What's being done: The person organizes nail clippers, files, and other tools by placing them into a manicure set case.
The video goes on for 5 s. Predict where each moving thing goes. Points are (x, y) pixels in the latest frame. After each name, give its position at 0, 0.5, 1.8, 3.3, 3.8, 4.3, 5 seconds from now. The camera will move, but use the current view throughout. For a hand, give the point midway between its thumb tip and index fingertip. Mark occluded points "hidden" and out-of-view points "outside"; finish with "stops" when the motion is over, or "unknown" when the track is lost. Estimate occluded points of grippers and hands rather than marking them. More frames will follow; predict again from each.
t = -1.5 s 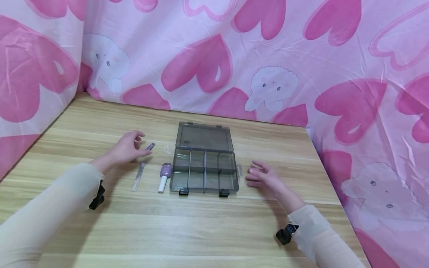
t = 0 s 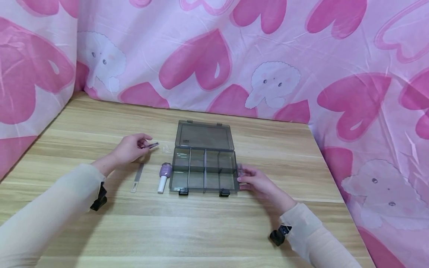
metal nail clippers: (151, 146) (165, 146) (197, 153) (197, 160) stops
slim nail file: (137, 177) (137, 177) (137, 177) (137, 177) (137, 177) (137, 177) (140, 168)
left hand: (149, 145) (162, 145) (194, 151) (174, 145) (155, 150) (138, 163) (139, 169)

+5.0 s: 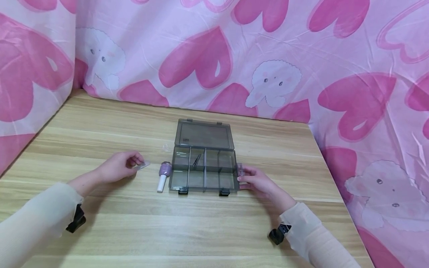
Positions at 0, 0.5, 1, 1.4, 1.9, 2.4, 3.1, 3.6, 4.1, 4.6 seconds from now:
slim nail file: (139, 167) (139, 166) (138, 161) (142, 157) (159, 153) (186, 157) (212, 167) (224, 174) (219, 182) (219, 182)
left hand: (139, 168) (134, 168) (132, 163) (138, 159) (157, 153) (183, 157) (212, 168) (226, 174) (211, 154) (177, 148)

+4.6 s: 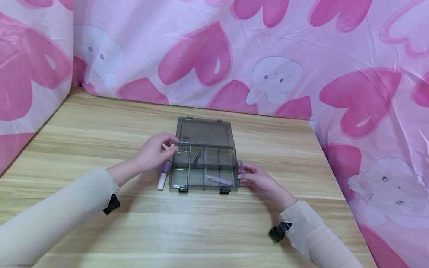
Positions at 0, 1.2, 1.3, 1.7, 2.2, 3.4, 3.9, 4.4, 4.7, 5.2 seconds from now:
purple nail polish bottle with white cap: (164, 174) (158, 165) (158, 165) (158, 165) (155, 158) (193, 147) (211, 149) (219, 153) (222, 155) (220, 161)
left hand: (177, 146) (160, 166) (161, 166) (161, 167) (161, 160) (197, 148) (214, 150) (222, 154) (225, 157) (226, 151)

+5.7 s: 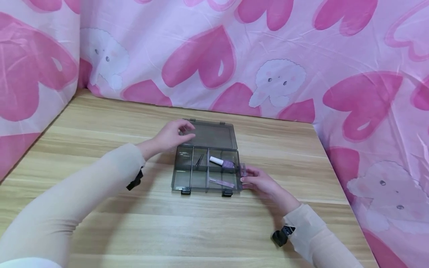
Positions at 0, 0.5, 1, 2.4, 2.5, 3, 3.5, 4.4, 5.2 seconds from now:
clear artificial nail tip: (166, 148) (166, 148) (166, 148) (161, 151) (161, 151) (159, 150) (168, 150) (189, 158) (200, 174)
left hand: (194, 133) (166, 138) (164, 146) (159, 151) (158, 152) (156, 151) (164, 151) (187, 160) (200, 172)

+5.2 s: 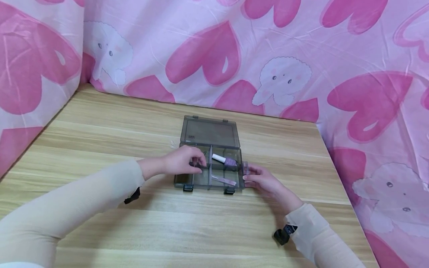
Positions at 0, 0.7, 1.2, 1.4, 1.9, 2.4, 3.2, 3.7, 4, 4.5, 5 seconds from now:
clear artificial nail tip: (172, 141) (172, 141) (172, 141) (172, 141) (172, 143) (168, 140) (176, 141) (192, 154) (198, 162) (201, 165) (202, 174)
left hand: (203, 170) (172, 137) (173, 140) (173, 143) (171, 143) (166, 141) (174, 141) (192, 156) (198, 164) (200, 162) (177, 140)

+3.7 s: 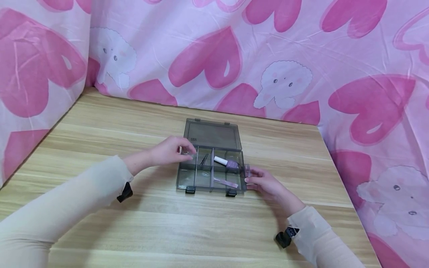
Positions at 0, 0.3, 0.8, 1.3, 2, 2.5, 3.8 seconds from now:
clear artificial nail tip: (194, 156) (200, 164) (203, 167) (203, 175) stops
clear artificial nail tip: (176, 148) (176, 148) (176, 148) (176, 148) (177, 149) (176, 146) (201, 165)
left hand: (194, 158) (200, 166) (202, 164) (179, 142) (177, 151) (174, 147) (200, 166)

